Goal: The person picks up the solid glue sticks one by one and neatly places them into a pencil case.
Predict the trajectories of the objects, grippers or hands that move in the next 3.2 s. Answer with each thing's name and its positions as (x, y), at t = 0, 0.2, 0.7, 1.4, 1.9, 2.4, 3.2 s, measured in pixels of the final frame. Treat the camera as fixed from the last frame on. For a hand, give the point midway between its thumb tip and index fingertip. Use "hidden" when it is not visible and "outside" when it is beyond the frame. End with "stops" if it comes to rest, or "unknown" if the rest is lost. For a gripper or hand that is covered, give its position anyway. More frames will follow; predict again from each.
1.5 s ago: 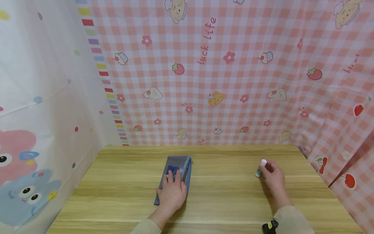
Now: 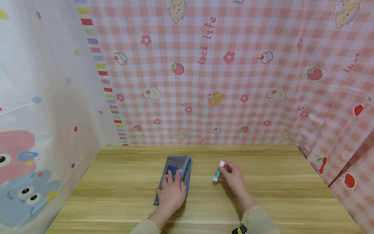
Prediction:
green and white glue stick: (219, 172) (215, 172) (205, 176) (194, 178) (187, 177) (185, 177) hidden
right hand: (217, 163) (213, 164) (203, 167) (193, 169) (189, 169) stops

